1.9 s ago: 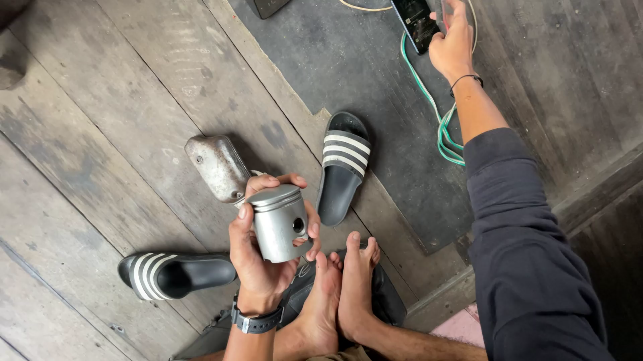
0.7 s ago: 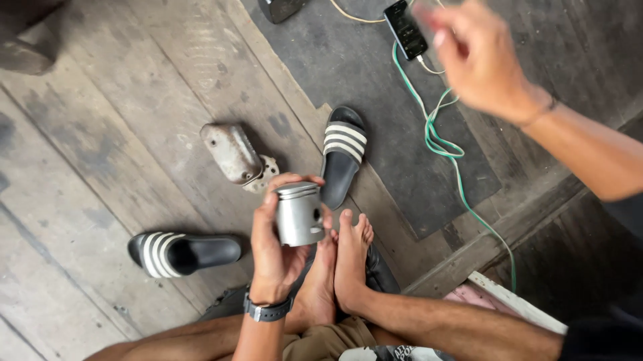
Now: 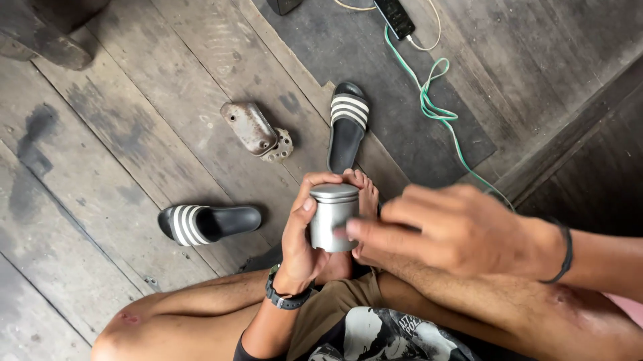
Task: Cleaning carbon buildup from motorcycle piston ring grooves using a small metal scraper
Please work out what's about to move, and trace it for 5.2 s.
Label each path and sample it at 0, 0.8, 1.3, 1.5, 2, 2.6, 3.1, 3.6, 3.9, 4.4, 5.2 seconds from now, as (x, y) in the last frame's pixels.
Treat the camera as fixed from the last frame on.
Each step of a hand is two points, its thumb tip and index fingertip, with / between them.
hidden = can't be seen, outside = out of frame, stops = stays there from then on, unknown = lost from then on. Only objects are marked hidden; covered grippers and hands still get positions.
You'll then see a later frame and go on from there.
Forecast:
silver motorcycle piston: (335, 217) (323, 219) (316, 158) (309, 129) (305, 118) (300, 122) stops
small red-handled brush: (367, 231) (356, 183) (416, 15) outside outside (415, 1) (414, 1) (413, 1) (410, 2) (414, 3) (415, 2)
left hand: (313, 200)/(339, 182) (299, 202)/(326, 180) (287, 144)/(316, 124) (286, 119)/(312, 103) (281, 108)/(303, 96) (277, 112)/(298, 101) (281, 112)/(303, 101) (282, 114)/(303, 102) (283, 114)/(304, 101) (280, 114)/(302, 103) (278, 113)/(301, 103)
right hand: (372, 246)/(352, 223) (381, 180)/(360, 175) unknown

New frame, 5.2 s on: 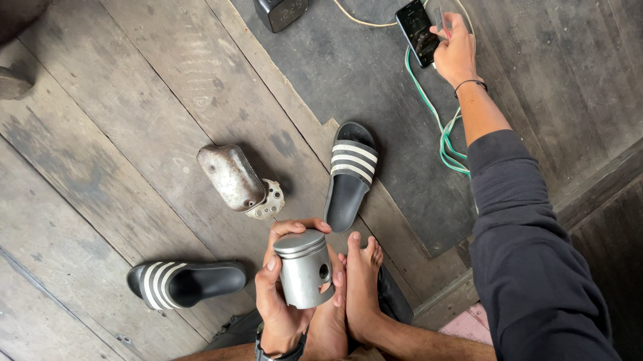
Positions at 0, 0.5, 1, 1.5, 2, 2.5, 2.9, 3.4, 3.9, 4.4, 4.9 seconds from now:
silver motorcycle piston: (304, 269) (305, 270) (306, 269) (304, 270) (302, 268) (299, 267) (301, 273) (317, 321) outside outside outside
small red-handled brush: (445, 24) (442, 27) (443, 25) (444, 24) (444, 20) (445, 19) outside (504, 184) outside outside outside
left hand: (272, 260)/(302, 228) (274, 260)/(303, 228) (277, 260)/(304, 228) (273, 261)/(301, 229) (272, 260)/(301, 229) (269, 260)/(298, 228) (270, 265)/(295, 231) (284, 314)/(313, 273) outside outside outside
right hand: (454, 48)/(442, 17) (451, 47)/(441, 18) (454, 49)/(443, 17) (454, 47)/(444, 16) (453, 45)/(442, 15) (453, 43)/(444, 13) (470, 2)/outside (532, 213)/(502, 181) outside outside outside

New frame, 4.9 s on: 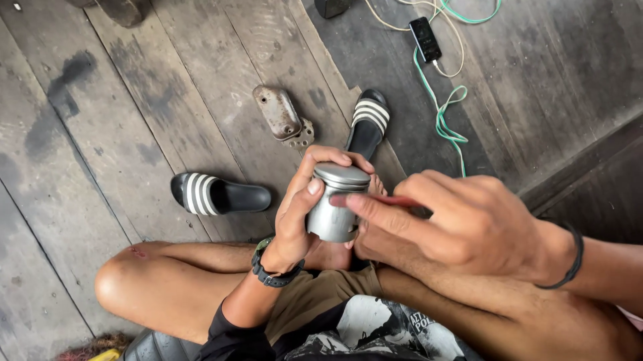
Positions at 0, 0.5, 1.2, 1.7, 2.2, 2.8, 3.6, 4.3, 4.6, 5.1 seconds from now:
silver motorcycle piston: (336, 202) (331, 196) (332, 200) (336, 201) (338, 203) (344, 195) (354, 173) (426, 164) (500, 130) (561, 166)
small red-handled brush: (382, 201) (369, 208) (378, 207) (376, 225) (377, 224) (395, 181) (390, 159) (462, 145) (525, 114) (573, 162)
left hand: (322, 188)/(346, 165) (311, 182)/(339, 164) (314, 187)/(341, 163) (310, 184)/(345, 165) (315, 184)/(349, 169) (344, 215)/(349, 155) (385, 188)/(348, 131) (460, 180)/(432, 126) (521, 163)/(526, 85) (540, 229)/outside
right hand: (368, 237)/(346, 211) (379, 221)/(335, 209) (361, 245)/(340, 218) (367, 247)/(341, 229) (383, 235)/(349, 227) (397, 200)/(368, 183) (387, 147)/(401, 138) (467, 144)/(470, 124) (528, 109)/(538, 97) (597, 161)/(598, 124)

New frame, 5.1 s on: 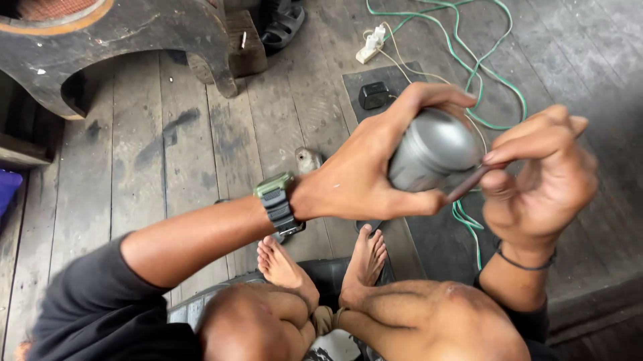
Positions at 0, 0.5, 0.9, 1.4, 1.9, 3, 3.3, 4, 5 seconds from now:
silver motorcycle piston: (434, 152) (388, 165) (389, 179) (372, 181) (374, 182) (369, 178) (372, 178) (368, 186) (369, 178)
small red-handled brush: (476, 176) (432, 178) (414, 197) (407, 194) (411, 188) (401, 186) (401, 186) (413, 183) (404, 183)
left hand: (439, 202)/(465, 96) (406, 201)/(398, 122) (406, 210)/(401, 145) (387, 212)/(386, 153) (389, 207)/(387, 158) (388, 202)/(376, 150) (390, 203)/(375, 151) (389, 212)/(373, 157) (388, 202)/(375, 152)
right hand: (478, 168)/(496, 158) (416, 180)/(440, 172) (409, 190)/(434, 181) (399, 190)/(421, 182) (406, 182)/(425, 178) (394, 184)/(419, 179) (394, 184)/(419, 181) (402, 184)/(426, 180) (393, 182)/(415, 180)

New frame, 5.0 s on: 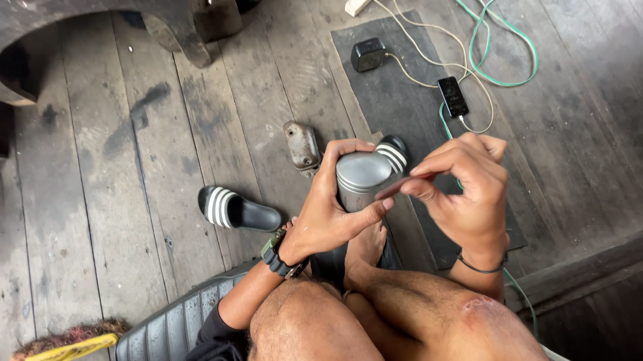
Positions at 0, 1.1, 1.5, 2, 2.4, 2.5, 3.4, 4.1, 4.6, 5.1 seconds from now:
silver motorcycle piston: (364, 179) (364, 181) (369, 191) (370, 202) (372, 211) (373, 212) (372, 229) (371, 234) (368, 235) (373, 238)
small red-handled brush: (404, 183) (424, 179) (421, 202) (404, 211) (417, 207) (408, 232) (418, 207) (390, 243) (381, 244) (380, 240)
left hand: (387, 206)/(369, 149) (387, 214)/(377, 150) (391, 230)/(378, 142) (388, 238)/(386, 172) (383, 243)/(390, 180) (382, 245)/(391, 184) (386, 253)/(393, 205) (385, 250)/(390, 212) (378, 253)/(389, 213) (384, 256)/(383, 216)
right hand: (391, 184)/(417, 180) (417, 179)/(438, 174) (411, 206)/(430, 193) (391, 221)/(422, 201) (414, 194)/(435, 191) (415, 189)/(439, 198) (421, 169)/(450, 199) (397, 185)/(430, 215) (386, 187)/(420, 217) (384, 182)/(418, 213)

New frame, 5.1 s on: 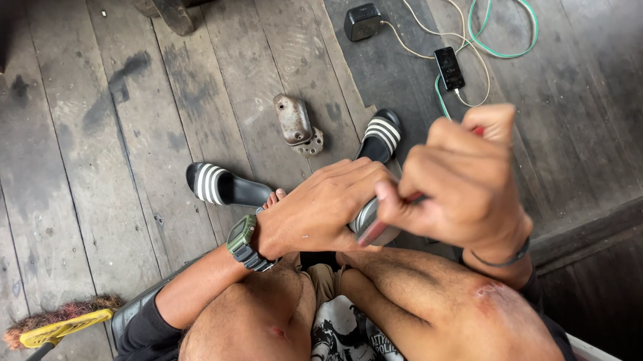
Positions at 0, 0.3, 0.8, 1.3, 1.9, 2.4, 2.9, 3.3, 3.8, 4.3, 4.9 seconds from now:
silver motorcycle piston: (372, 222) (377, 219) (376, 211) (376, 207) (368, 203) (367, 206) (366, 212) (364, 208) (362, 203) (362, 206) (365, 210)
small red-handled brush: (381, 226) (395, 204) (398, 203) (405, 207) (417, 187) (419, 184) (415, 189) (417, 194) (413, 201) (418, 195) (407, 220)
left hand: (384, 240)/(383, 197) (383, 247)/(386, 195) (381, 228)/(390, 188) (385, 229)/(395, 180) (383, 221)/(391, 175) (381, 222)/(390, 177) (380, 225)/(388, 184) (380, 226)/(387, 178) (378, 227)/(385, 174) (377, 231)/(386, 179) (375, 239)/(386, 187)
right hand: (385, 162)/(423, 196) (391, 155)/(431, 191) (394, 155)/(431, 190) (408, 156)/(438, 187) (425, 141)/(450, 177) (427, 140)/(453, 173) (424, 139)/(453, 174) (424, 148)/(453, 183) (424, 153)/(448, 186) (429, 146)/(455, 183) (422, 158)/(448, 194)

